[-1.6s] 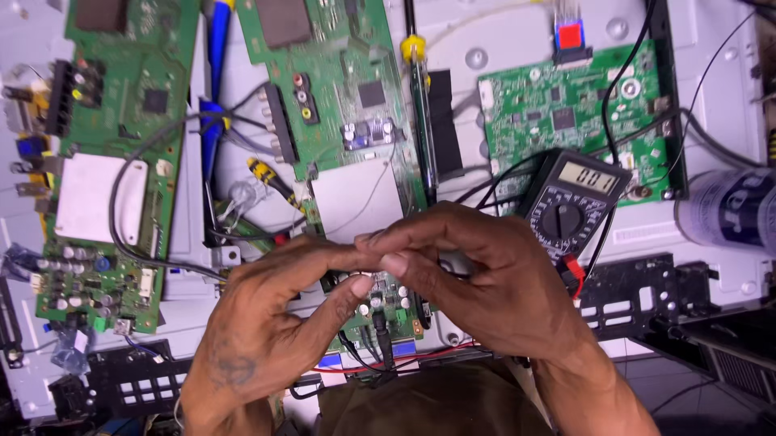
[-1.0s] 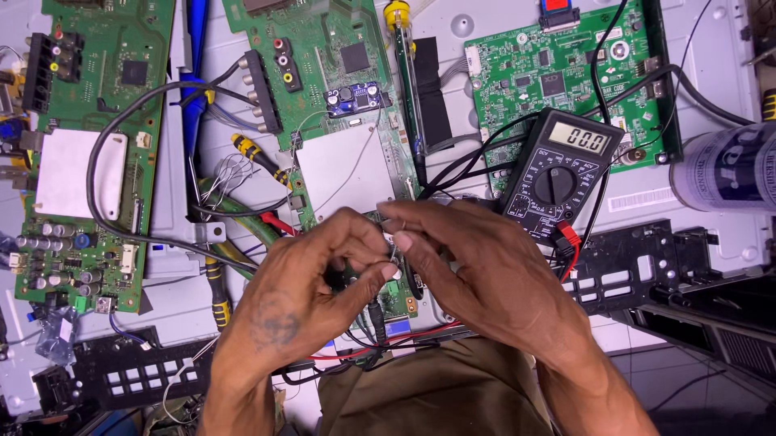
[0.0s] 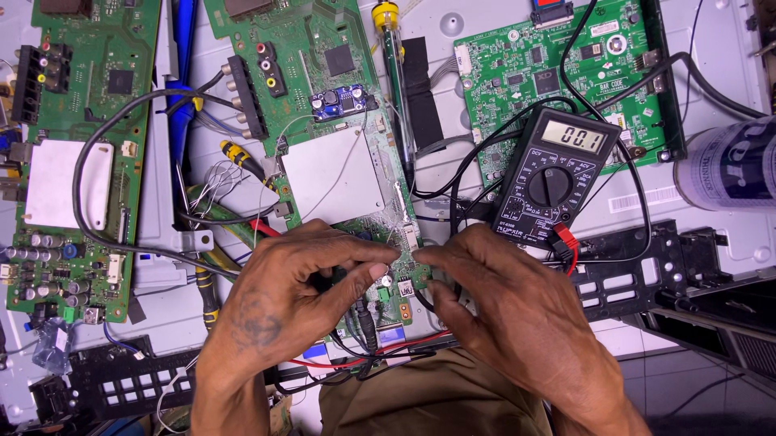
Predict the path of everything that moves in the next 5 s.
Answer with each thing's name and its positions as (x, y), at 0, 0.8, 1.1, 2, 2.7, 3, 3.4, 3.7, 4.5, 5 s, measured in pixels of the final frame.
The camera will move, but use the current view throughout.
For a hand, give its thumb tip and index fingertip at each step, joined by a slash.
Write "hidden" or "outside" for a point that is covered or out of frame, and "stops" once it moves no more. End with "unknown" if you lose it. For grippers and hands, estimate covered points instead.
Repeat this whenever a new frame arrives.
bundle of thin solder wire: (218, 185) (218, 185) (218, 185) (218, 185) (218, 185) (220, 179) (209, 200) (255, 282) hidden hidden
left hand: (383, 270)/(397, 256) (400, 287)/(405, 272) (409, 295)/(408, 288) (397, 297)/(410, 281) (222, 243)/(210, 217) (252, 216)/(234, 199) (234, 232)/(226, 205) (286, 299)/(260, 283) (351, 325)/(408, 288) (411, 319)/(403, 267)
right hand: (435, 291)/(421, 254) (444, 292)/(424, 263) (482, 292)/(462, 262) (426, 316)/(417, 278) (371, 333)/(369, 308) (376, 338)/(375, 308) (392, 311)/(389, 281) (388, 321)/(386, 273) (430, 338)/(391, 295) (404, 117)/(389, 101)

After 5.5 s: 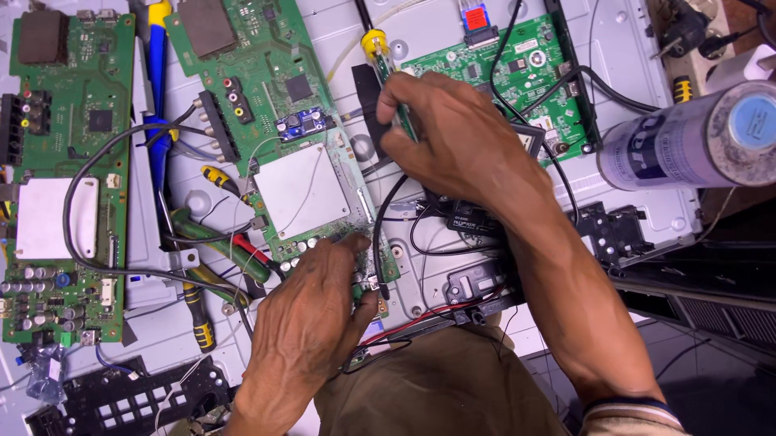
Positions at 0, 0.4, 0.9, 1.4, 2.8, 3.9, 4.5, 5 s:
soldering iron with green and yellow handle: (375, 45) (390, 146) (420, 155) (388, 119) (305, 236) (298, 223) (301, 210) (390, 224)
bundle of thin solder wire: hidden hidden hidden hidden (342, 355) (343, 351) (364, 357) (336, 358)
black cable with USB plug: (345, 317) (345, 317) (345, 317) (345, 317) (345, 317) (342, 317) (367, 334) (384, 315)
left hand: (369, 296)/(361, 247) (379, 321)/(358, 282) (396, 311)/(411, 267) (367, 297)/(367, 278) (359, 323)/(334, 328) (346, 315)/(333, 335) (374, 328)/(358, 345) (349, 322)/(333, 314)
right hand: (396, 138)/(392, 123) (512, 257)/(454, 244) (445, 295)/(435, 244) (422, 236)/(404, 214) (375, 327)/(342, 295) (361, 309)/(331, 274) (368, 292)/(336, 261) (456, 312)/(435, 278)

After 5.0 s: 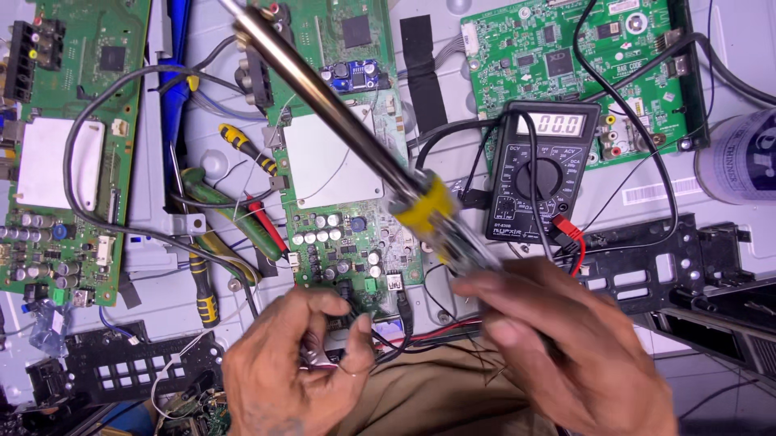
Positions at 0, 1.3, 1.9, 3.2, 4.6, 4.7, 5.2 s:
soldering iron with green and yellow handle: (424, 206) (449, 209) (437, 213) (523, 344) (529, 326) stops
bundle of thin solder wire: (339, 361) (307, 323) (301, 305) (312, 303) stops
left hand: (360, 319)/(342, 306) (357, 293)/(355, 287) (359, 282)/(359, 280) (359, 286)/(352, 298) stops
right hand: (497, 328)/(473, 281) (494, 319)/(494, 233) (489, 295)/(505, 218) (549, 381)/(561, 342) (561, 367)/(580, 324) stops

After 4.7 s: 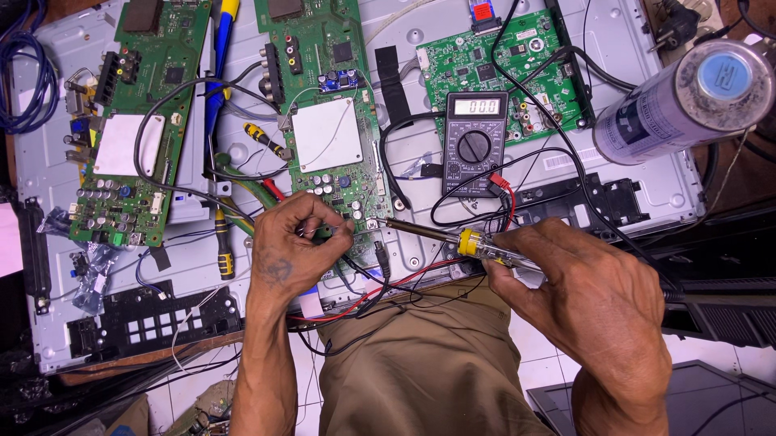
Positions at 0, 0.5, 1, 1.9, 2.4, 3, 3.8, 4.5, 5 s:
soldering iron with green and yellow handle: (469, 242) (467, 243) (470, 244) (471, 244) (469, 245) (470, 247) (473, 244) (473, 244) (458, 213)
bundle of thin solder wire: (313, 231) (313, 232) (315, 233) (317, 231) (319, 231) (318, 231) (312, 231) (319, 235) (293, 229)
left hand: (348, 224)/(336, 232) (349, 225)/(339, 231) (350, 224)/(342, 233) (352, 224)/(350, 226) (354, 223)/(350, 226) (356, 223)/(355, 225) (337, 227)/(341, 226) (344, 227)/(345, 229) (328, 221)/(315, 215)
right hand: (491, 269)/(502, 240) (492, 269)/(503, 240) (493, 267)/(504, 247) (493, 268)/(503, 246) (492, 267)/(502, 247) (492, 265)/(503, 253) (495, 261)/(510, 252) (495, 261)/(512, 253) (477, 243)/(489, 218)

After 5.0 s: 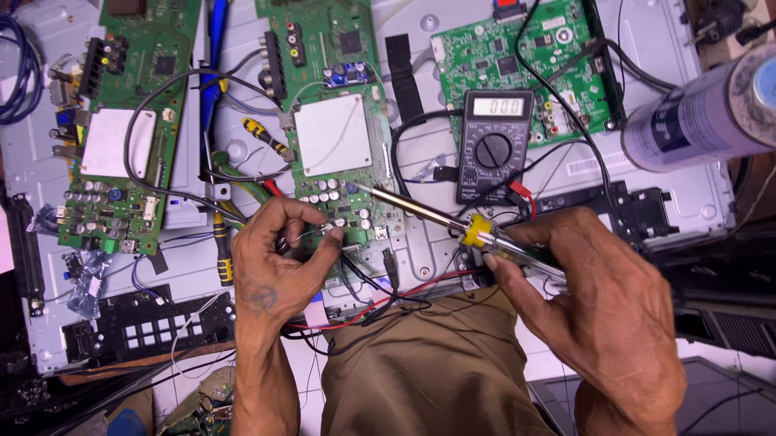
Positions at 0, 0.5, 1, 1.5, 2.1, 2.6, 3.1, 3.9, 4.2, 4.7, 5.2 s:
soldering iron with green and yellow handle: (478, 230) (412, 162) (432, 118) (439, 119) (454, 115) (473, 113) (454, 105) (469, 153) (514, 230) (510, 269) (503, 260)
bundle of thin solder wire: (297, 240) (268, 235) (330, 226) (356, 227) hidden hidden (367, 168) (331, 217) (332, 233) (330, 223) (339, 220)
left hand: (334, 231)/(320, 224) (295, 216)/(297, 209) (365, 208)/(366, 195) (384, 215)/(372, 215) (383, 225)/(374, 225) (386, 169)/(400, 109) (380, 146)/(409, 119) (370, 203)/(388, 196) (372, 225)/(380, 211) (353, 224)/(362, 208) (358, 221)/(372, 205)
right hand: (498, 264)/(513, 236) (431, 195)/(447, 163) (446, 154)/(458, 119) (453, 153)/(456, 115) (467, 144)/(467, 108) (488, 143)/(487, 106) (469, 129)/(464, 99) (485, 186)/(496, 145) (528, 262)/(535, 225) (529, 297)/(529, 260) (526, 286)/(529, 255)

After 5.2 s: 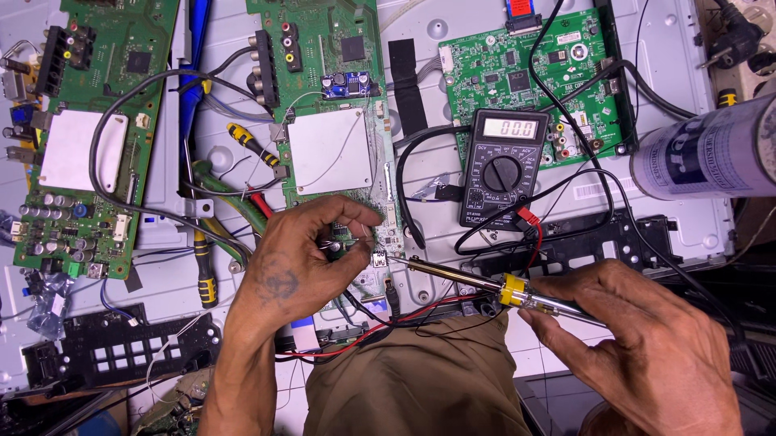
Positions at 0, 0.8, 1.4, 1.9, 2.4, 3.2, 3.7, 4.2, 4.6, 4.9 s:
soldering iron with green and yellow handle: (512, 291) (506, 286) (503, 283) (498, 277) (504, 278) (444, 202) (405, 161) (389, 165) (334, 119) (354, 103)
bundle of thin solder wire: (339, 245) (337, 244) (336, 244) (333, 242) (333, 241) (333, 237) (306, 242) (232, 234) (225, 232) (220, 231)
left hand: (360, 245)/(376, 228) (353, 248)/(373, 236) (359, 248)/(377, 229) (360, 247)/(378, 226) (361, 247)/(376, 227) (359, 246)/(379, 225) (336, 236)/(340, 202) (259, 219)/(268, 193) (262, 198)/(265, 162) (250, 203)/(191, 147)
right hand: (536, 321)/(539, 287) (529, 315)/(531, 283) (529, 312)/(529, 280) (526, 305)/(523, 273) (529, 306)/(530, 271) (458, 243)/(464, 202) (425, 208)/(435, 160) (417, 218)/(400, 209) (360, 180)/(326, 169) (373, 166)/(347, 155)

